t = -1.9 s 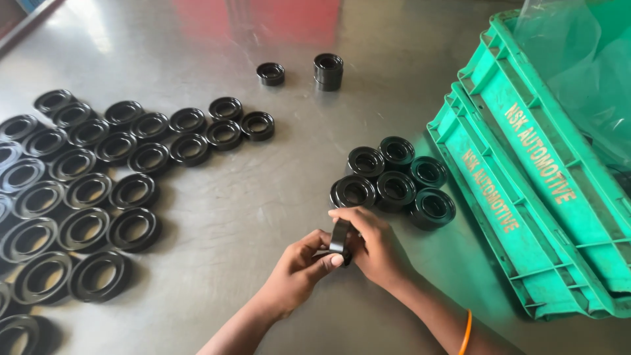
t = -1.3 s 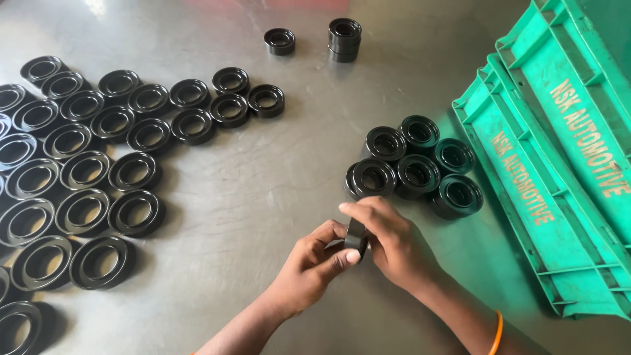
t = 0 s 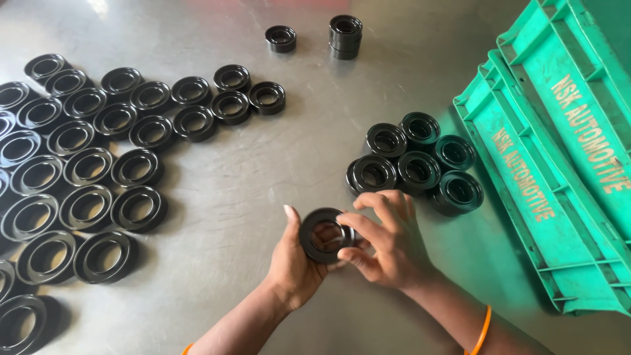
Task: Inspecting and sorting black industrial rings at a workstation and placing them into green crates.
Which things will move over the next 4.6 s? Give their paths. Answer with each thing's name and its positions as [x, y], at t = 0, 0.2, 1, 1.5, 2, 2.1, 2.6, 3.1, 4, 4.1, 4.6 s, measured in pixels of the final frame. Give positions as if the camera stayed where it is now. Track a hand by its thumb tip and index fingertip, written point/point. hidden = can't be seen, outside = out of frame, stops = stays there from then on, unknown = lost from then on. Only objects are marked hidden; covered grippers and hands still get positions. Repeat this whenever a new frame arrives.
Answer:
black ring: [326, 235] [330, 234] [385, 221] [420, 212] [420, 212] [420, 212] [420, 212] [420, 212] hidden hidden hidden
black ring: [138, 208] [138, 208] [141, 193] [352, 216] [362, 231] [364, 230] [361, 233] [318, 229] [424, 215] stops
black ring: [266, 97] [266, 97] [266, 97] [266, 97] [266, 97] [266, 97] [266, 97] [266, 97] [272, 97] [271, 97] [321, 191]
left hand: [283, 207]/[339, 212] [291, 204]/[338, 218] [183, 195]/[150, 197] [343, 243]/[341, 227] [358, 250]/[363, 247] [362, 256]/[365, 250] [363, 253]/[364, 243] [276, 205]/[332, 208] [274, 123]/[270, 94] [277, 116]/[269, 99] [312, 184]/[314, 193]
right hand: [337, 254]/[343, 225] [316, 278]/[313, 237] [384, 207]/[407, 213] [356, 206]/[342, 189] [368, 228]/[356, 197] [372, 225]/[356, 198] [366, 234]/[353, 199] [329, 273]/[317, 246] [405, 239]/[412, 230] [405, 237]/[412, 227] [357, 205]/[349, 202]

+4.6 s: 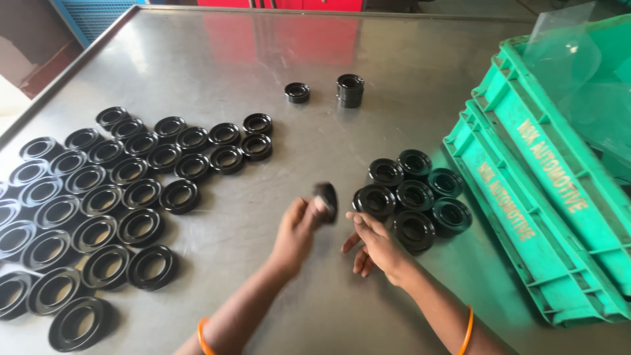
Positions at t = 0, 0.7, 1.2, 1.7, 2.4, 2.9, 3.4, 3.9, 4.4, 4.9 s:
black ring: [325, 203] [340, 230] [345, 234] [342, 233] [319, 242] [341, 236] [359, 237] [356, 216] stops
black ring: [256, 147] [256, 147] [256, 147] [256, 147] [256, 147] [256, 147] [267, 176] [375, 221] [362, 221] [369, 223]
left hand: [319, 203]/[321, 211] [348, 257]/[358, 247] [351, 262]/[358, 253] [323, 233]/[343, 238] [292, 222]/[327, 232] [276, 175]/[270, 159] [271, 189]/[259, 182] [363, 248]/[358, 234] [369, 250]/[368, 245] [374, 256]/[371, 245]
right hand: [357, 218]/[351, 217] [352, 237]/[338, 215] [351, 239]/[340, 230] [348, 238]/[343, 223] [317, 267]/[314, 236] [329, 262]/[327, 249] [344, 246]/[357, 237] [373, 220]/[369, 201] [371, 229]/[357, 203] [369, 240]/[359, 220]

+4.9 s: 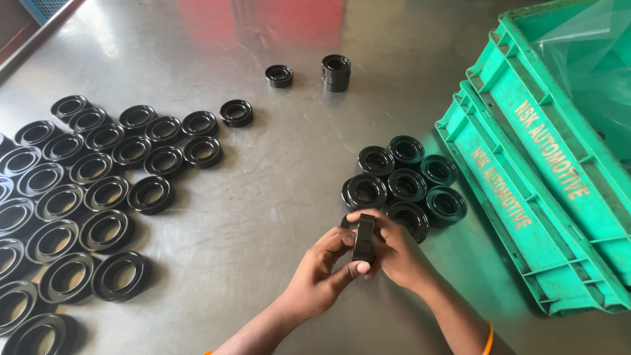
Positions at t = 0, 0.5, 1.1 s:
black ring: [364, 241] [316, 237] [325, 236]
left hand: [367, 265]/[363, 253] [294, 212]/[339, 220] [289, 208]/[333, 216]
right hand: [360, 244]/[349, 223] [335, 248]/[331, 222] [322, 267]/[316, 251]

